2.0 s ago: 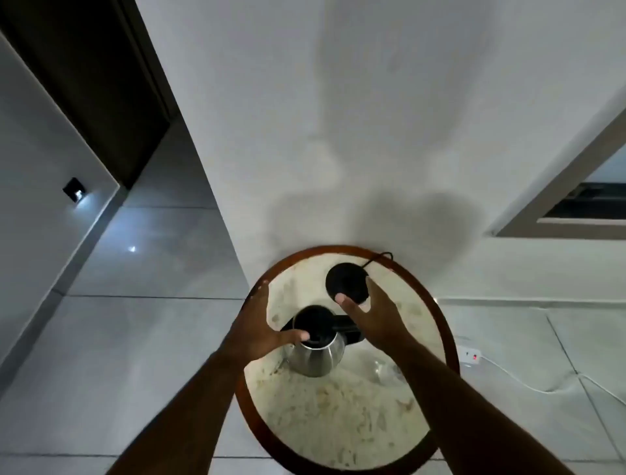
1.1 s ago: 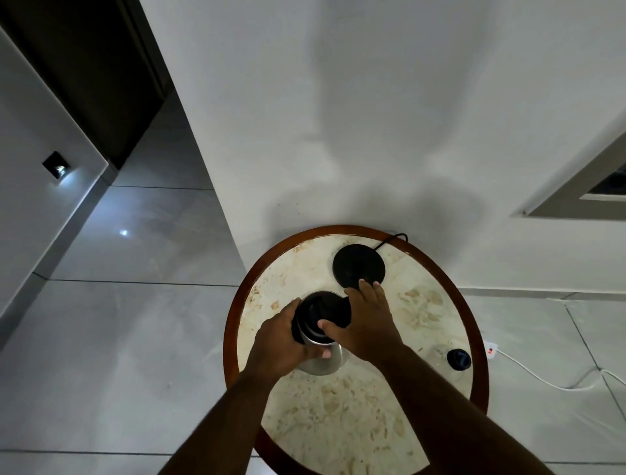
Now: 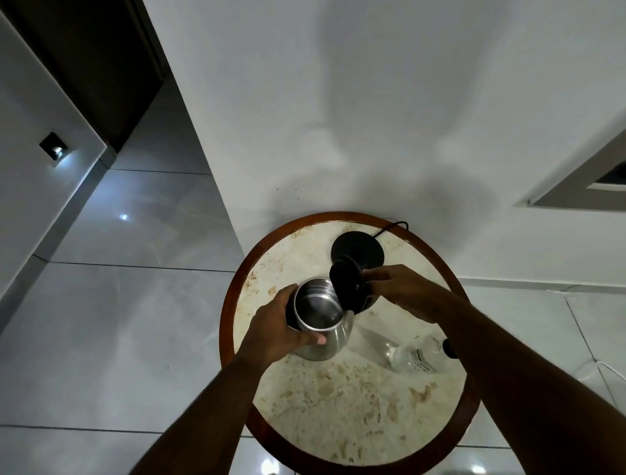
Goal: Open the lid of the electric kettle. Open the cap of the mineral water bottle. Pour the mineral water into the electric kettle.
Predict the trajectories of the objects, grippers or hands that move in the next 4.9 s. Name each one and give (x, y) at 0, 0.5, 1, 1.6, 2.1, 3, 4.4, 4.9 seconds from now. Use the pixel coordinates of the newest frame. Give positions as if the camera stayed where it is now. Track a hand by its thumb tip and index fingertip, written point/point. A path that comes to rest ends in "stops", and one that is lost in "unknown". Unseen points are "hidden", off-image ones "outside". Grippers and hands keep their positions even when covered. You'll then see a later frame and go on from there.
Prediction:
clear plastic water bottle: (419, 356) (419, 356) (455, 346) (462, 340) (474, 344) (494, 347) (363, 419) (358, 395)
dark blue bottle cap: (450, 348) (450, 348) (443, 345) (445, 346) (446, 340) (443, 366) (437, 369) (437, 369)
left hand: (327, 340)/(306, 288) (348, 374)/(321, 358) (431, 376)/(429, 327) (435, 370)/(431, 337) (432, 374)/(431, 340) (434, 381)/(429, 340) (316, 337)/(300, 285) (319, 335)/(305, 288)
right hand: (359, 288)/(349, 283) (438, 312)/(445, 298) (434, 347)/(437, 340) (441, 356)/(434, 328) (460, 349)/(448, 337) (430, 378)/(444, 343) (343, 381)/(359, 391) (340, 334)/(338, 347)

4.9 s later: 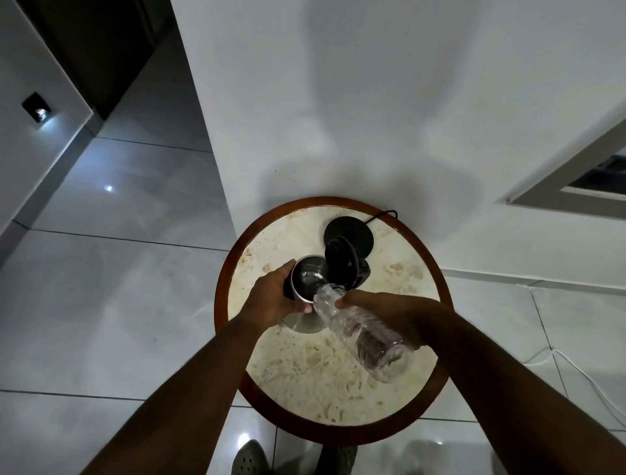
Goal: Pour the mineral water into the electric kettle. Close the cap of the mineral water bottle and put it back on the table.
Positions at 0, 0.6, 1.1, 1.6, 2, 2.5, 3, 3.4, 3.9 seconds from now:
clear plastic water bottle: (362, 334) (360, 322) (354, 312) (361, 354) (356, 338) (403, 313) (422, 309) stops
dark blue bottle cap: (414, 342) (414, 342) (414, 342) (414, 342) (414, 342) (419, 343) (469, 300) (443, 303) (428, 303)
left hand: (312, 307)/(301, 264) (312, 307)/(302, 264) (311, 307)/(304, 264) (310, 316)/(282, 275) (382, 348)/(357, 324) (422, 329)/(404, 297) (434, 330)/(424, 292) (444, 328)/(427, 295) (440, 330)/(429, 297)
right hand: (335, 302)/(331, 316) (334, 290)/(335, 304) (327, 286)/(330, 306) (348, 348)/(359, 352) (356, 376)/(358, 343) (415, 348)/(420, 331) (463, 302)/(464, 293) (444, 308)/(437, 297) (423, 302)/(427, 292)

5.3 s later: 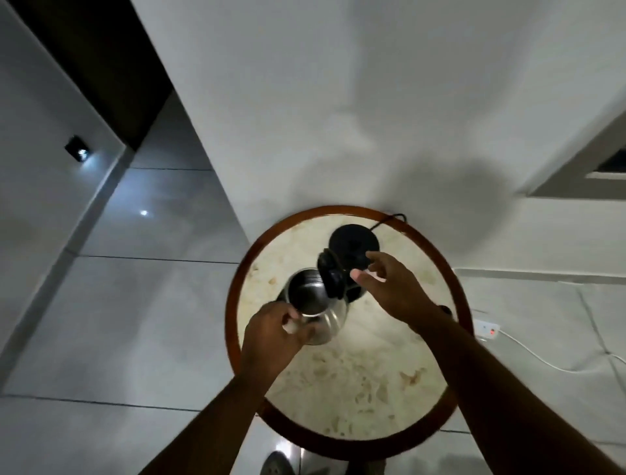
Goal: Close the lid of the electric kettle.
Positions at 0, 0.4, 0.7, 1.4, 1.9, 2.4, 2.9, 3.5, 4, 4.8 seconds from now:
steel electric kettle with black lid: (315, 304) (310, 304) (310, 307) (329, 290) (361, 226) (366, 230) (358, 229) stops
left hand: (321, 325)/(299, 318) (306, 325)/(293, 284) (302, 325)/(289, 282) (341, 298)/(322, 246) (370, 224)/(366, 184) (379, 229)/(374, 190) (371, 226)/(356, 186) (363, 223)/(346, 189) (357, 225)/(351, 198) (354, 227)/(350, 199)
right hand: (352, 269)/(365, 253) (304, 295)/(329, 282) (308, 297)/(330, 277) (355, 280)/(357, 267) (388, 220)/(393, 209) (398, 227)/(399, 217) (393, 228)/(407, 200) (384, 225)/(396, 202) (385, 218)/(396, 207) (378, 222)/(389, 203)

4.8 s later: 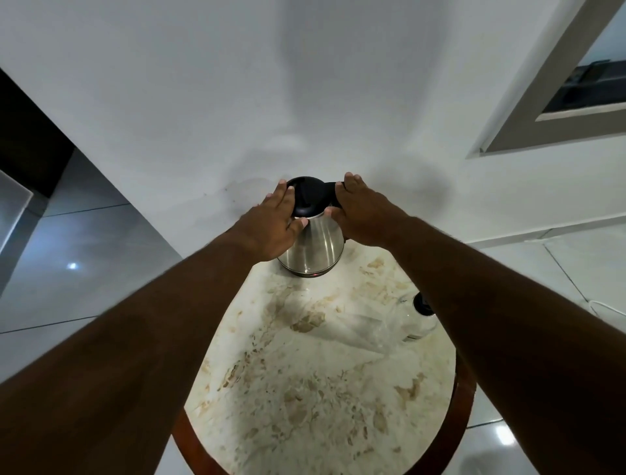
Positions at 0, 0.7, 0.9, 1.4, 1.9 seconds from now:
right hand: (331, 206)/(340, 182) (332, 210)/(342, 184) (331, 208)/(341, 183) (329, 213)/(342, 183) (331, 222)/(345, 184)

